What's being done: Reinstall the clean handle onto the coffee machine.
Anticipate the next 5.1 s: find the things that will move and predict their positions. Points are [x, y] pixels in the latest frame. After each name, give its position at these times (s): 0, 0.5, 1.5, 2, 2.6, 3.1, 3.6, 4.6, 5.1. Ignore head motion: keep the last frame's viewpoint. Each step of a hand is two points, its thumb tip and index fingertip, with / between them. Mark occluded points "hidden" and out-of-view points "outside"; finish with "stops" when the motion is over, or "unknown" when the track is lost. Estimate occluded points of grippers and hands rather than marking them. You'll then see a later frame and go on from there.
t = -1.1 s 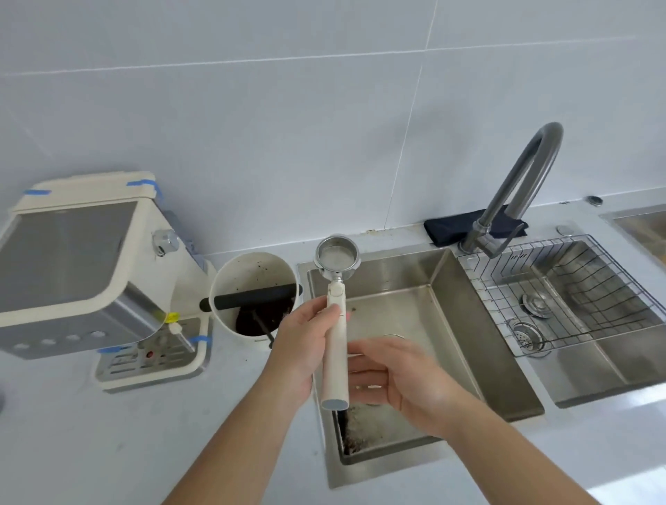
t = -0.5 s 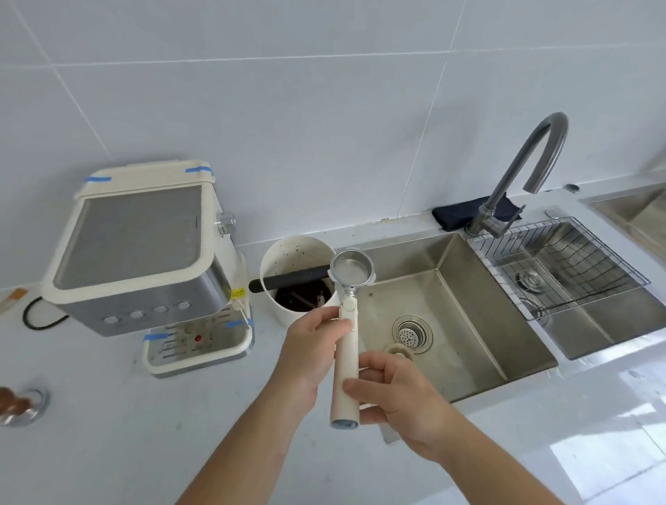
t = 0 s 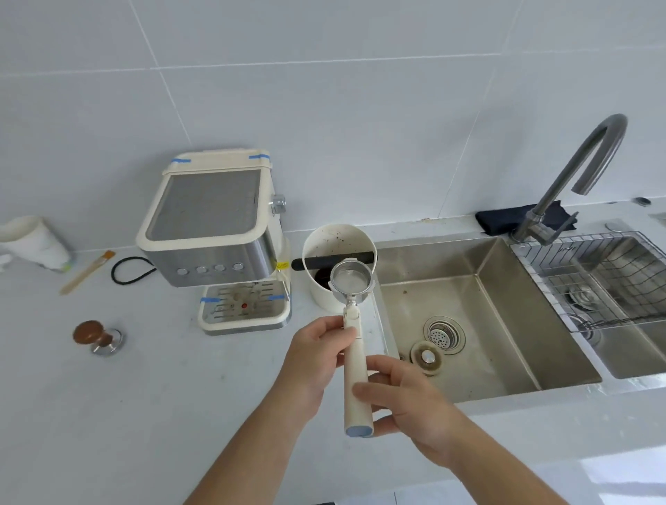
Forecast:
cream-handled steel portafilter: [354, 347] [292, 388] [204, 357] [205, 330] [198, 313] [177, 301] [168, 299] [215, 314] [212, 310]
left hand: [354, 332]/[359, 324] [288, 367]/[297, 363] [186, 223]/[197, 213] [211, 233]/[230, 212] stops
right hand: [353, 391]/[342, 374] [284, 441]/[287, 418] [185, 396]/[194, 381] [184, 355]/[200, 336] [167, 335]/[190, 312] [150, 303]/[178, 291] [141, 303]/[170, 286] [198, 339]/[205, 318] [192, 335]/[200, 318]

